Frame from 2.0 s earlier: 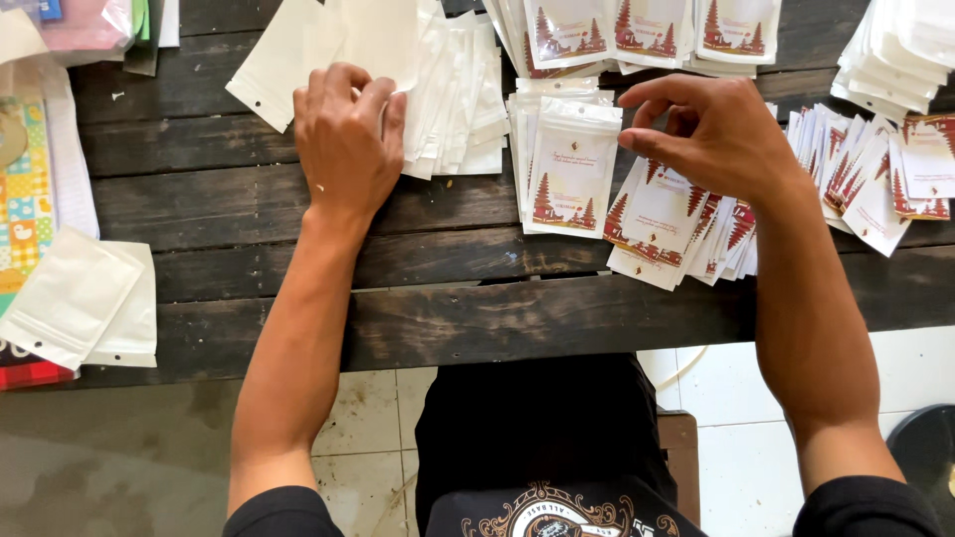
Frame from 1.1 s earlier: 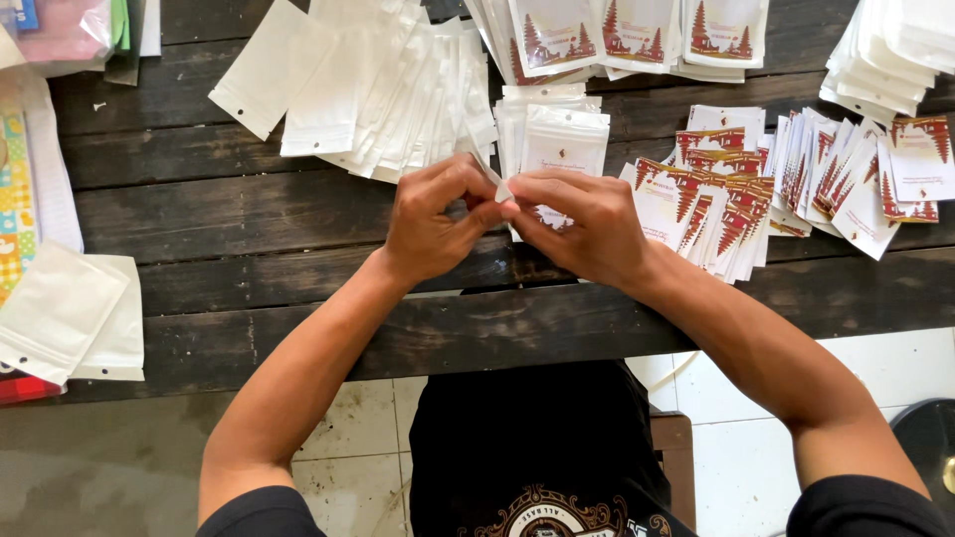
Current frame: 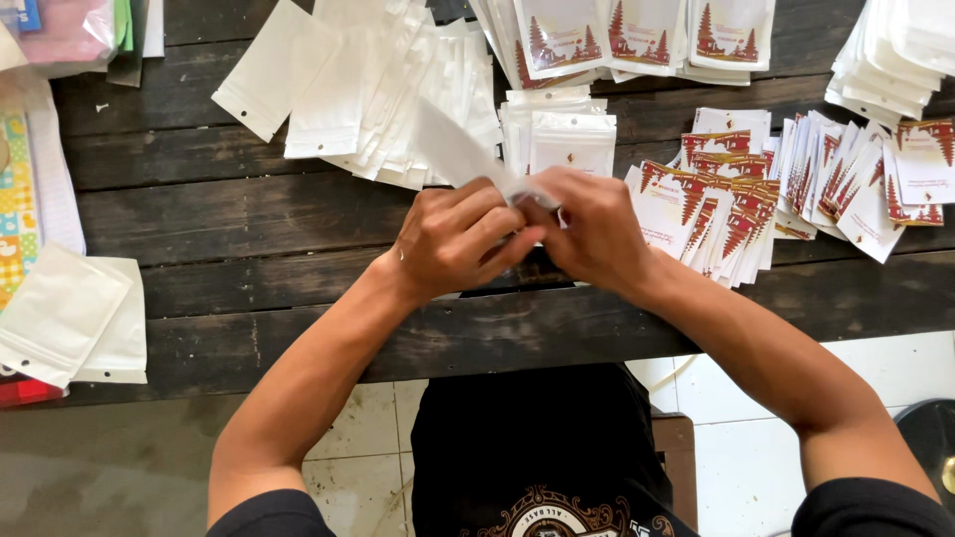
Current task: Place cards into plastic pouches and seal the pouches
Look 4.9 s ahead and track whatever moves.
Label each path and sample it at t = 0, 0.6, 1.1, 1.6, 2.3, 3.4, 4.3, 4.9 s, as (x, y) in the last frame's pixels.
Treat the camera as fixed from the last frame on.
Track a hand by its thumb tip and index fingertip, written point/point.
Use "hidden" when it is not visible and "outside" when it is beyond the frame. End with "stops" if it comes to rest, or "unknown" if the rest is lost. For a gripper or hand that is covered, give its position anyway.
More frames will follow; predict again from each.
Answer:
white plastic zip pouch with clear front: (475, 161) (476, 198) (489, 207) (479, 195) (479, 215) (427, 161) (445, 175) (447, 173)
white card with red temple print: (666, 204) (666, 204) (666, 204) (666, 204) (666, 204) (654, 211) (586, 192) (579, 188)
left hand: (533, 216)/(514, 226) (538, 275)/(535, 135) (534, 268)/(544, 145) (522, 267)/(521, 167) (529, 312)/(557, 201) (491, 218)/(490, 149) (513, 256)/(496, 137) (511, 265)/(495, 134)
right hand: (524, 197)/(507, 187) (546, 206)/(536, 221) (522, 203)/(536, 222) (513, 192)/(570, 148) (509, 217)/(528, 205) (652, 217)/(678, 167) (568, 163)/(571, 137) (569, 153)/(574, 132)

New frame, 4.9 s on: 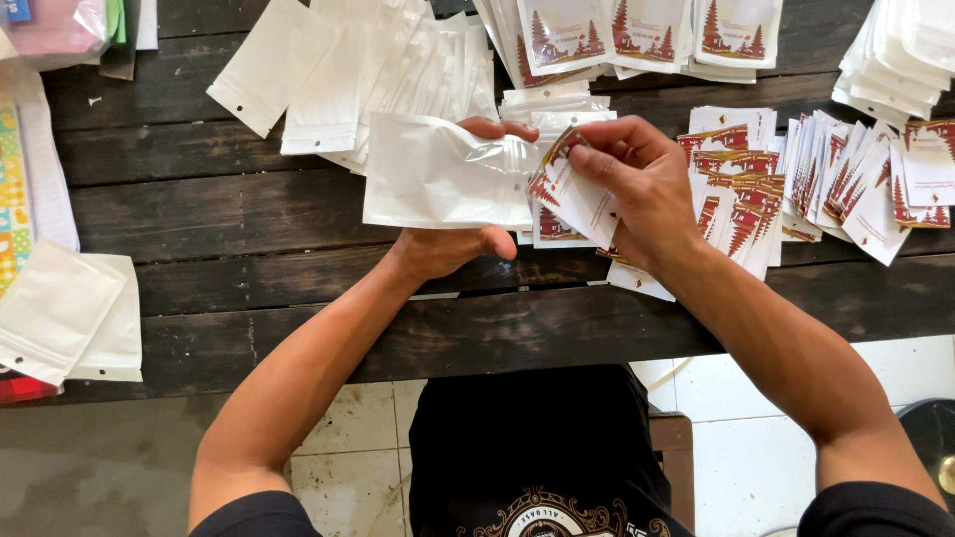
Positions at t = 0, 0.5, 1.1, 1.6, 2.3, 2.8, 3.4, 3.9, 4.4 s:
white plastic zip pouch with clear front: (449, 173) (452, 182) (448, 179) (447, 180) (476, 198) (534, 162) (532, 194) (535, 206) (538, 200)
white card with red temple print: (583, 189) (572, 207) (551, 198) (525, 190) (522, 209) (551, 170) (531, 197) (520, 206) (528, 199)
left hand: (514, 267)/(498, 133) (524, 272)/(508, 138) (520, 275)/(510, 140) (519, 272)/(504, 137) (539, 299)/(548, 156) (490, 165)/(495, 176) (495, 189)/(513, 191) (500, 207)/(523, 181) (508, 196)/(505, 207)
right hand: (573, 153)/(579, 131) (550, 180)/(553, 158) (566, 183)/(571, 144) (561, 196)/(567, 153) (535, 213)/(528, 192) (565, 176)/(555, 161) (544, 195)/(547, 182) (536, 210)/(550, 208) (542, 202)/(540, 193)

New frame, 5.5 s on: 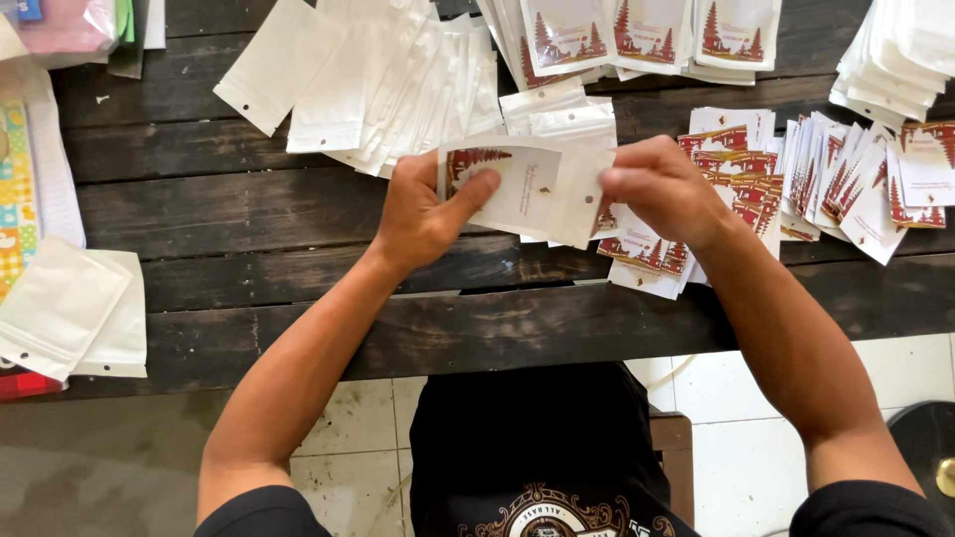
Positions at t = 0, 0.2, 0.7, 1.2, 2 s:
white plastic zip pouch with clear front: (522, 189) (528, 199) (559, 143) (551, 155) (544, 137)
white card with red temple print: (501, 185) (505, 193) (564, 126) (550, 139) (542, 121)
left hand: (497, 172)/(494, 187) (503, 188)/(501, 189) (539, 208)/(521, 226) (522, 206)/(519, 233) (513, 192)/(493, 226)
right hand: (579, 189)/(581, 211) (566, 200)/(566, 218) (535, 201)/(536, 201) (538, 219)/(539, 222) (563, 207)/(565, 204)

